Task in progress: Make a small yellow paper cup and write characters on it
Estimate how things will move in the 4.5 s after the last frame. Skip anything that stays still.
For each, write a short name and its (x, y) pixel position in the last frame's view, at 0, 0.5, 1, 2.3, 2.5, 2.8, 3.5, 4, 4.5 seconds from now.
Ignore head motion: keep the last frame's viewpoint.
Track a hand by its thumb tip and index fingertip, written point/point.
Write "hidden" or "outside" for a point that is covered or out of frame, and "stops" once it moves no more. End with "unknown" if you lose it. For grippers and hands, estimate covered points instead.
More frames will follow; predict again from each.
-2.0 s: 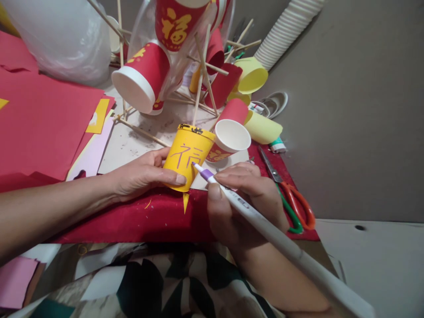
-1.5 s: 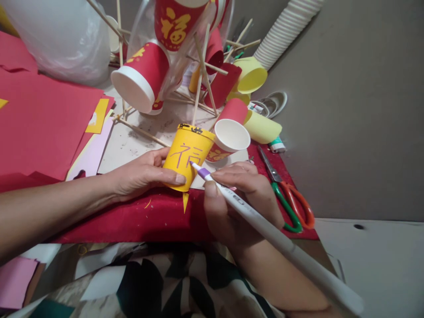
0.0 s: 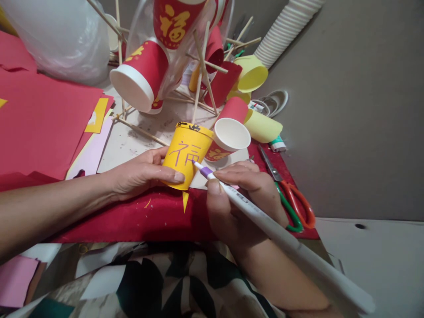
yellow handmade paper cup: (187, 155) (187, 155) (186, 155) (186, 155) (187, 155) (186, 154) (184, 152) (198, 171) (205, 187)
white marker with purple tip: (260, 219) (275, 225) (272, 223) (253, 225) (253, 225) (263, 224) (298, 234) (283, 198) (311, 218)
left hand: (190, 181)/(200, 158) (190, 181)/(200, 159) (190, 180)/(200, 158) (190, 181)/(200, 160) (190, 181)/(201, 160) (188, 180)/(198, 160) (187, 176)/(196, 155) (188, 194)/(202, 171) (198, 224)/(200, 168)
right hand: (216, 178)/(214, 182) (217, 183)/(221, 185) (217, 180)/(219, 183) (206, 185)/(206, 190) (207, 185)/(208, 191) (212, 186)/(213, 187) (261, 199)/(252, 179) (252, 160)/(261, 137) (258, 166)/(255, 151)

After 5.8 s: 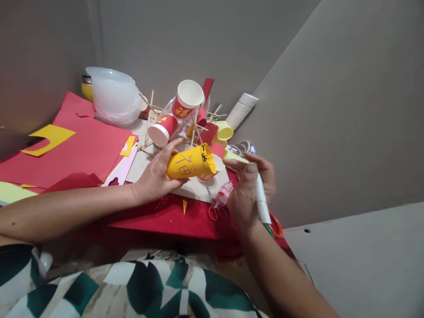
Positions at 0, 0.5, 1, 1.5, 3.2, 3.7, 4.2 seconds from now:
yellow handmade paper cup: (191, 163) (195, 166) (192, 188) (184, 174) stops
white marker with purple tip: hidden (247, 180) (246, 178) (301, 164) (280, 192) (228, 169) (241, 163)
red and white printed paper cup: (209, 174) (209, 174) (209, 174) (209, 174) (209, 174) (211, 165) (219, 169)
left hand: (188, 180)/(184, 140) (190, 188)/(189, 142) (194, 161)/(209, 186) (186, 155)/(195, 165) (187, 160)/(194, 169) stops

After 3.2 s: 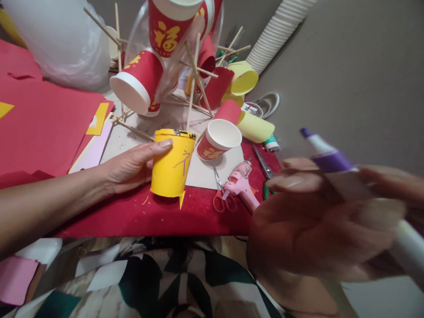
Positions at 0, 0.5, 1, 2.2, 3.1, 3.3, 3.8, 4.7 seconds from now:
yellow handmade paper cup: (172, 163) (171, 162) (170, 163) (167, 161) (168, 162) (168, 162) (166, 161) (188, 164)
white marker with purple tip: (384, 215) (242, 146) (270, 138) (234, 144) (231, 141) (230, 131) (253, 121) (261, 172)
red and white printed paper cup: (218, 140) (215, 141) (227, 150) (216, 146) (220, 142) (226, 137) (225, 140) (225, 140)
left hand: (173, 140)/(188, 150) (173, 141)/(188, 150) (175, 140)/(189, 148) (171, 136)/(184, 151) (170, 134)/(184, 144) (170, 133)/(184, 144) (170, 133)/(182, 141) (167, 129)/(179, 138)
right hand: (272, 201)/(289, 161) (226, 150)/(228, 132) (246, 137)/(262, 118) (228, 142)/(232, 130) (234, 139)/(231, 129) (231, 134)/(229, 122) (242, 124)/(246, 114) (215, 159)/(232, 138)

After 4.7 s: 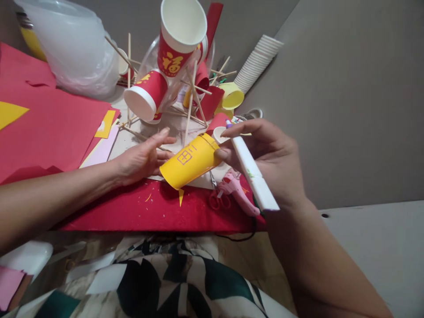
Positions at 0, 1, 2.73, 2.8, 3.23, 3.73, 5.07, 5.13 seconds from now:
yellow handmade paper cup: (189, 162) (188, 154) (182, 153) (182, 152) (181, 149) (182, 149) (190, 155) (191, 156)
white marker with purple tip: (248, 164) (237, 159) hidden hidden hidden (322, 152) (285, 171) (290, 174)
red and white printed paper cup: (221, 137) hidden hidden hidden hidden (263, 160) (230, 152) (230, 152)
left hand: (173, 132)/(180, 142) (188, 171)/(189, 142) (182, 163)/(190, 147) (182, 163)/(191, 146) (182, 160)/(191, 146) (182, 159)/(190, 146) (185, 176)/(185, 140) (186, 179)/(186, 139)
right hand: (213, 155)/(225, 139) (207, 148)/(218, 133) unknown

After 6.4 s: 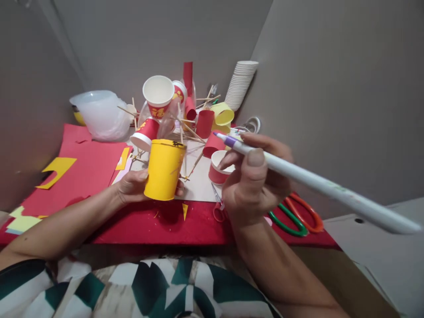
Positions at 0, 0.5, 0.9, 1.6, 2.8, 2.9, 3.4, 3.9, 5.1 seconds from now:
yellow handmade paper cup: (164, 170) (175, 171) stops
white marker with purple tip: (295, 173) hidden hidden (204, 192) (204, 192) (204, 192) (204, 192) (203, 191) (198, 192)
left hand: (151, 176)/(178, 172) (171, 182)/(181, 174) (183, 185)/(174, 166) (183, 188)/(171, 164) (185, 186)/(175, 168) (185, 187)/(177, 170) (185, 187)/(182, 179) stops

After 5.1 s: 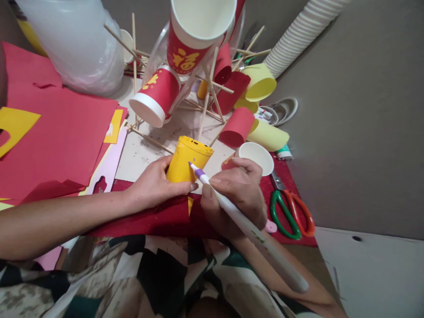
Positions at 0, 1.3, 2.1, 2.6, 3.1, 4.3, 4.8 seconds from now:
white marker with purple tip: (235, 215) (230, 219) (236, 217) (239, 223) (255, 218) (247, 206) (252, 204)
right hand: (206, 179)/(209, 190) (201, 185)/(204, 195) (205, 183)/(209, 192) (206, 189)/(209, 197) (219, 188)/(223, 196) (214, 180)/(219, 185) (220, 179)/(224, 182)

